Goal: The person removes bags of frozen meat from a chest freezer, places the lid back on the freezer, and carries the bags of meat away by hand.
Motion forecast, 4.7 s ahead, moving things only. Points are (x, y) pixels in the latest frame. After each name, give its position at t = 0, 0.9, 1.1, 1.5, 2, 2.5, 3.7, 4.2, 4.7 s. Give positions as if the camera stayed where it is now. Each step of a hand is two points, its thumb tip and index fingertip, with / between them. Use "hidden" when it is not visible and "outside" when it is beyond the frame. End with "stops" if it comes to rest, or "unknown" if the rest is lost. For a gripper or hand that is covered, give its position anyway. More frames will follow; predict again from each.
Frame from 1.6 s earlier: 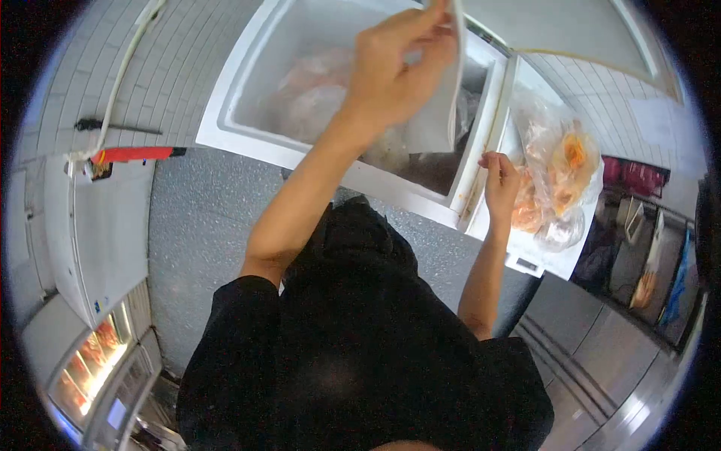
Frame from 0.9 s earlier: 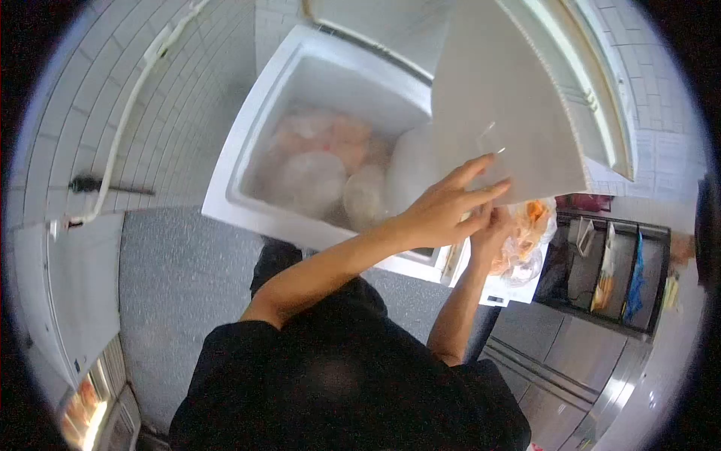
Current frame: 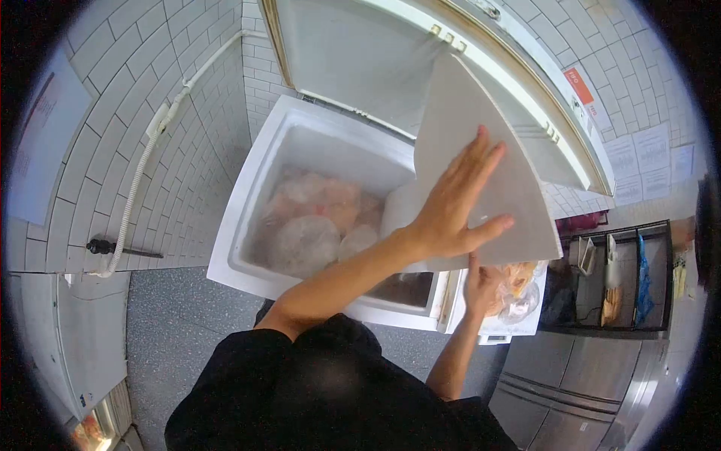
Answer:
white plastic divider board: (467, 186) (460, 204) (428, 216) stops
red-labelled bag of frozen chicken: hidden hidden hidden hidden (337, 198) (343, 192) (304, 232) (273, 244) (277, 248)
left hand: (507, 226)/(502, 147) (293, 238)/(289, 219) (231, 231)/(224, 219) (256, 261)/(249, 249) (259, 278)/(252, 271) (258, 278)/(251, 274) (274, 262)/(264, 256) (271, 279)/(265, 277) (269, 282)/(262, 282)
right hand: (473, 255)/(472, 256) (435, 272)/(439, 277) (390, 281)/(389, 294) (330, 229)/(335, 231) (317, 214)/(322, 211) (344, 202)/(348, 196) (321, 242)/(313, 230) (325, 202)/(327, 197) (314, 203)/(319, 194)

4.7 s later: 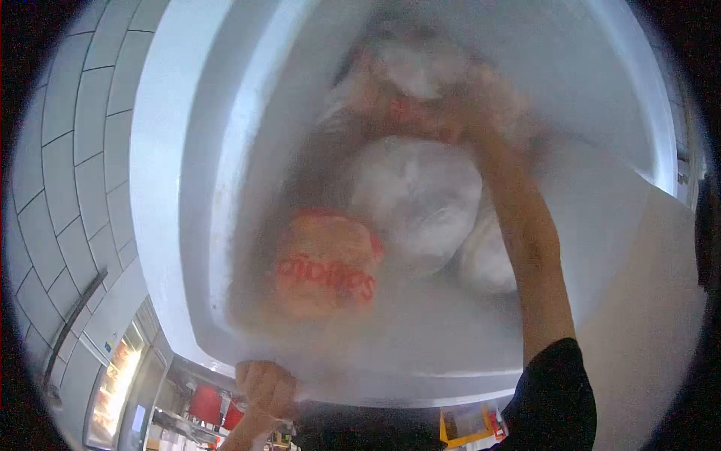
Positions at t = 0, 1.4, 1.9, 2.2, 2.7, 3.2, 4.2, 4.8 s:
red-labelled bag of frozen chicken: (324, 265) outside outside (560, 447) (621, 382) (631, 342) (631, 342) hidden
red-labelled bag of frozen chicken: (422, 113) outside outside outside (517, 435) (593, 422) outside hidden
left hand: (298, 381)/(281, 382) outside outside outside (618, 404)/(623, 397) (596, 417)/(599, 416) (324, 396)/(320, 392) (326, 428)/(323, 423)
right hand: (432, 107)/(443, 89) outside outside (451, 446)/(448, 446) (497, 423)/(491, 422) (586, 402)/(584, 396) outside (467, 264)/(470, 251)

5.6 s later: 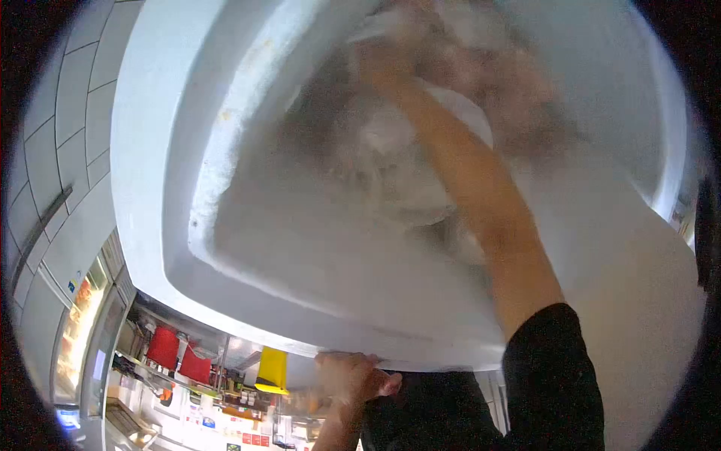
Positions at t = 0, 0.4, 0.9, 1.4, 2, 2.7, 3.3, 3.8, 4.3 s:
red-labelled bag of frozen chicken: (381, 39) (460, 146) (428, 245) (362, 235) (369, 229) (370, 225) (372, 275) outside (324, 425)
clear bag of pink chicken pieces: hidden hidden hidden (518, 99) (523, 101) (515, 107) (585, 149) outside outside
left hand: (393, 375)/(362, 360) (413, 326)/(385, 317) (417, 336)/(397, 334) (367, 323)/(347, 320) (347, 329)/(334, 311) (349, 334)/(344, 323) (385, 356)/(371, 356) outside (309, 430)/(313, 428)
right hand: (366, 82)/(368, 59) (452, 214)/(442, 217) (506, 62)/(505, 35) (510, 22)/(514, 12) (520, 60)/(526, 49) (521, 82)/(527, 73) (616, 175)/(588, 139) outside/(304, 432) outside

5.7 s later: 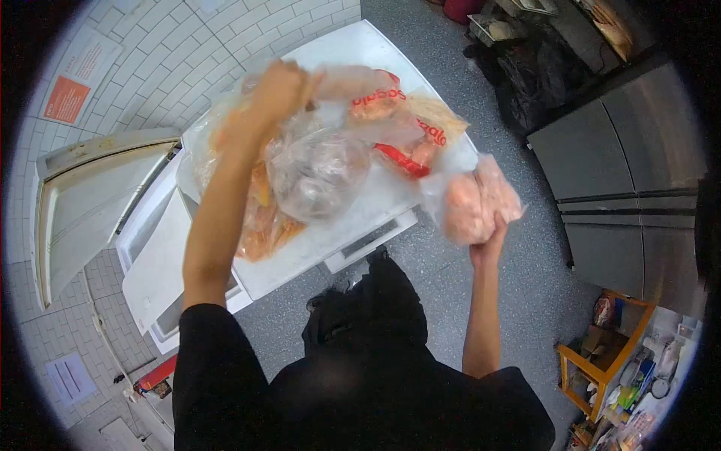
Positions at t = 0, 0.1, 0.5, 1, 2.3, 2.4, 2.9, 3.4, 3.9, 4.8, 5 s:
white plastic divider board: (155, 265) (155, 265) (155, 265) (155, 265) (155, 265) (160, 280) (111, 234) (116, 241) (130, 270) stops
red-labelled bag of frozen chicken: (355, 83) (345, 94) (323, 102) stops
clear bag of pink chicken pieces: (475, 201) (467, 174) (394, 128) (355, 131) hidden hidden hidden hidden hidden hidden hidden
left hand: (316, 79)/(297, 82) (324, 112)/(307, 110) (249, 243)/(244, 239) (337, 398)/(340, 397) (137, 335)/(141, 336) (131, 336)/(135, 334) (91, 337)/(84, 324) (87, 337)/(86, 327) (154, 329)/(155, 327) (169, 333)/(170, 331) (169, 332)/(169, 331)
right hand: (499, 214)/(488, 201) (492, 185)/(488, 174) (392, 105)/(414, 98) (335, 178)/(348, 162) (165, 319)/(165, 315) (158, 315)/(156, 311) (141, 321)/(143, 322) (156, 326)/(158, 325) (195, 227)/(198, 223) (205, 226)/(211, 225) (202, 223)/(208, 222)

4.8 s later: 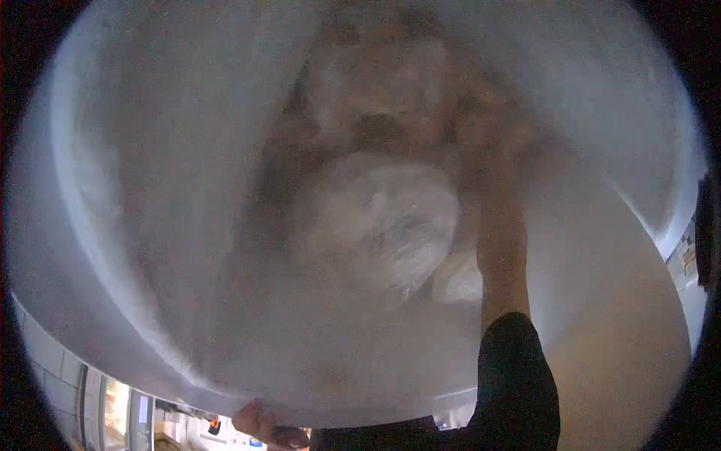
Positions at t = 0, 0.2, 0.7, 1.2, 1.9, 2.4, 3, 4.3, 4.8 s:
white plastic divider board: (597, 304) (597, 304) (597, 304) (597, 304) (597, 304) (597, 304) (597, 304) (415, 238) (446, 202)
narrow bag of frozen chicken pieces: (493, 118) (493, 129) (499, 206) outside (532, 422) (606, 381) (603, 375) stops
left hand: (292, 441)/(264, 415) (281, 432)/(262, 417) outside/(241, 443) (278, 408)/(264, 402) (321, 415)/(315, 405) (379, 416)/(376, 410) (334, 404)/(333, 398) (275, 432)/(271, 425) (287, 436)/(286, 429)
right hand: (495, 144)/(488, 139) (505, 139)/(495, 132) (531, 237)/(505, 181) outside (532, 433)/(534, 419) (605, 392)/(601, 381) outside outside/(366, 446) (407, 296)/(410, 310)

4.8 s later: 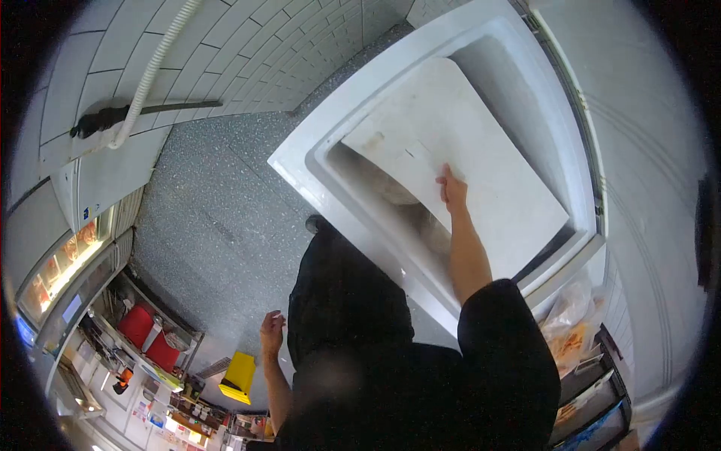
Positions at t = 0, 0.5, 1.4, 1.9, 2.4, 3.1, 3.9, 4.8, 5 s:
round clear bag of dark meat: (527, 368) (527, 368) (527, 368) (527, 368) (527, 368) (522, 367) (502, 367) (491, 344) (472, 233)
left hand: (279, 317)/(279, 312) (282, 318)/(281, 313) (263, 283)/(265, 279) (281, 292)/(281, 288) (366, 297)/(365, 293) (382, 319)/(381, 311) (374, 306)/(373, 300) (324, 273)/(324, 270) (291, 280)/(292, 277)
right hand: (445, 166)/(441, 182) (442, 162)/(434, 171) (439, 281)/(439, 278) (445, 345)/(446, 341) (533, 378)/(535, 374) (543, 374)/(553, 373) (510, 379)/(511, 380) (507, 377)/(520, 364) (483, 269)/(487, 252)

